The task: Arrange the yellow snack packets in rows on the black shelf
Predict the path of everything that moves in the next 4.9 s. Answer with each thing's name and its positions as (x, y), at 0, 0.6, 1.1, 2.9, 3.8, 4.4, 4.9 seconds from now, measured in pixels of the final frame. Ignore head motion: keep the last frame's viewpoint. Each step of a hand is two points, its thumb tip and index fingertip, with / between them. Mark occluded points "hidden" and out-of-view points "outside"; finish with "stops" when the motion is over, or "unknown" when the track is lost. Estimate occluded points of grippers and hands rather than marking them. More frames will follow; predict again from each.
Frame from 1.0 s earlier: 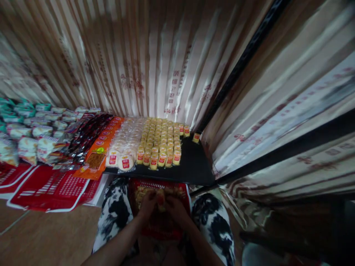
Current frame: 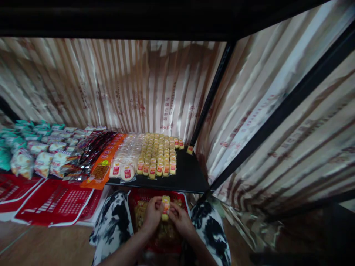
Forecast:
yellow snack packet with red label: (165, 208) (174, 181) (173, 173) stops
yellow snack packet with red label: hidden hidden hidden hidden (177, 196) (187, 184) (190, 152)
left hand: (163, 204)/(163, 200) (170, 184)/(172, 180) (172, 181)/(174, 175) (173, 234)/(175, 235) (172, 197)/(172, 194) (187, 190)/(182, 188) (189, 169)/(191, 161)
right hand: (166, 210)/(164, 204) (176, 183)/(175, 180) (176, 174)/(175, 170) unknown

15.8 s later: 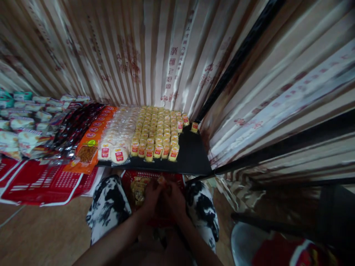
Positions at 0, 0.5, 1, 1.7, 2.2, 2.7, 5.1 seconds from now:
yellow snack packet with red label: (161, 181) (166, 188) (148, 174) (135, 153) stops
right hand: (167, 189)/(166, 185) (172, 197)/(171, 190) (151, 179)/(149, 174) (137, 158)/(137, 154) (138, 162)/(136, 155) (140, 164)/(137, 156) (161, 193)/(157, 195)

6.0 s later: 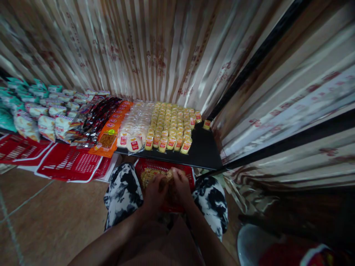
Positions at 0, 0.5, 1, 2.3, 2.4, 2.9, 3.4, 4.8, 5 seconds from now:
yellow snack packet with red label: (168, 176) (164, 174) (160, 175) (155, 146) stops
left hand: (165, 186)/(166, 178) (157, 178)/(163, 177) unknown
right hand: (175, 170)/(172, 169) (170, 173)/(171, 167) (166, 181)/(161, 171) (159, 153)/(160, 146) (158, 153)/(159, 148) (159, 154)/(158, 148) (163, 155)/(161, 148) (167, 154)/(166, 146) (167, 155)/(166, 147)

